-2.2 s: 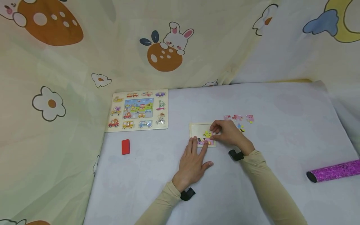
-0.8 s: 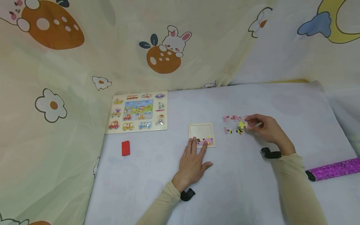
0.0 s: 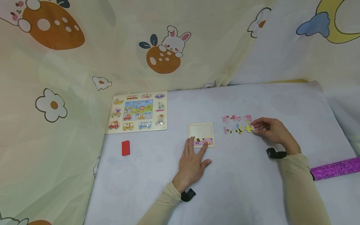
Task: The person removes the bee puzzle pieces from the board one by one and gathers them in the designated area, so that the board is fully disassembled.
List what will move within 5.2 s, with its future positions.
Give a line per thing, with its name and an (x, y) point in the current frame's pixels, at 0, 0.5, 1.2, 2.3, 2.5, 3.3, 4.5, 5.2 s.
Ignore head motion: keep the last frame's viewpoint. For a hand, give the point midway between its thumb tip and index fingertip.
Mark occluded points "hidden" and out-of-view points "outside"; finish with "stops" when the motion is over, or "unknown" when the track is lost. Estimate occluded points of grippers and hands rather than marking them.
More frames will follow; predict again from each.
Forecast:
pink corner puzzle piece with bee stripe: (194, 142) (194, 142) (194, 142) (193, 142) (193, 142) (193, 142) (198, 137) (225, 134)
right hand: (255, 129) (254, 129) (229, 124) (196, 138) (196, 140) (195, 143) (200, 138) (228, 136)

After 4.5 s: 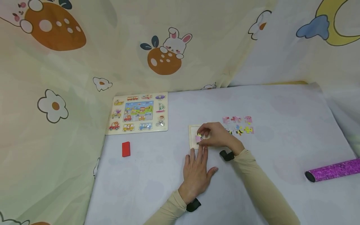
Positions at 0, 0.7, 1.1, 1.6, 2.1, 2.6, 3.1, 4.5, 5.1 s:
pink corner puzzle piece with bee stripe: (199, 138) (226, 135) (230, 141) (231, 142) (230, 142) hidden hidden hidden hidden
right hand: (201, 139) (229, 137) (233, 142) (233, 144) (233, 144) (216, 140) (204, 142) (203, 144) (204, 138)

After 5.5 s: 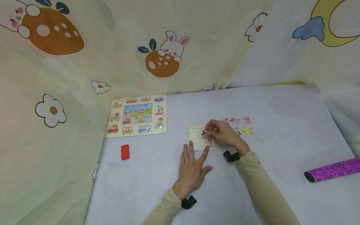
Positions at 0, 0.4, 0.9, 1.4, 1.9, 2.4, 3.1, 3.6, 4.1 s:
pink and black bee puzzle piece: (206, 134) (216, 131) (236, 133) (244, 140) stops
right hand: (207, 133) (217, 132) (237, 134) (246, 141) (245, 143) (245, 143) (213, 143) (210, 144) (211, 145)

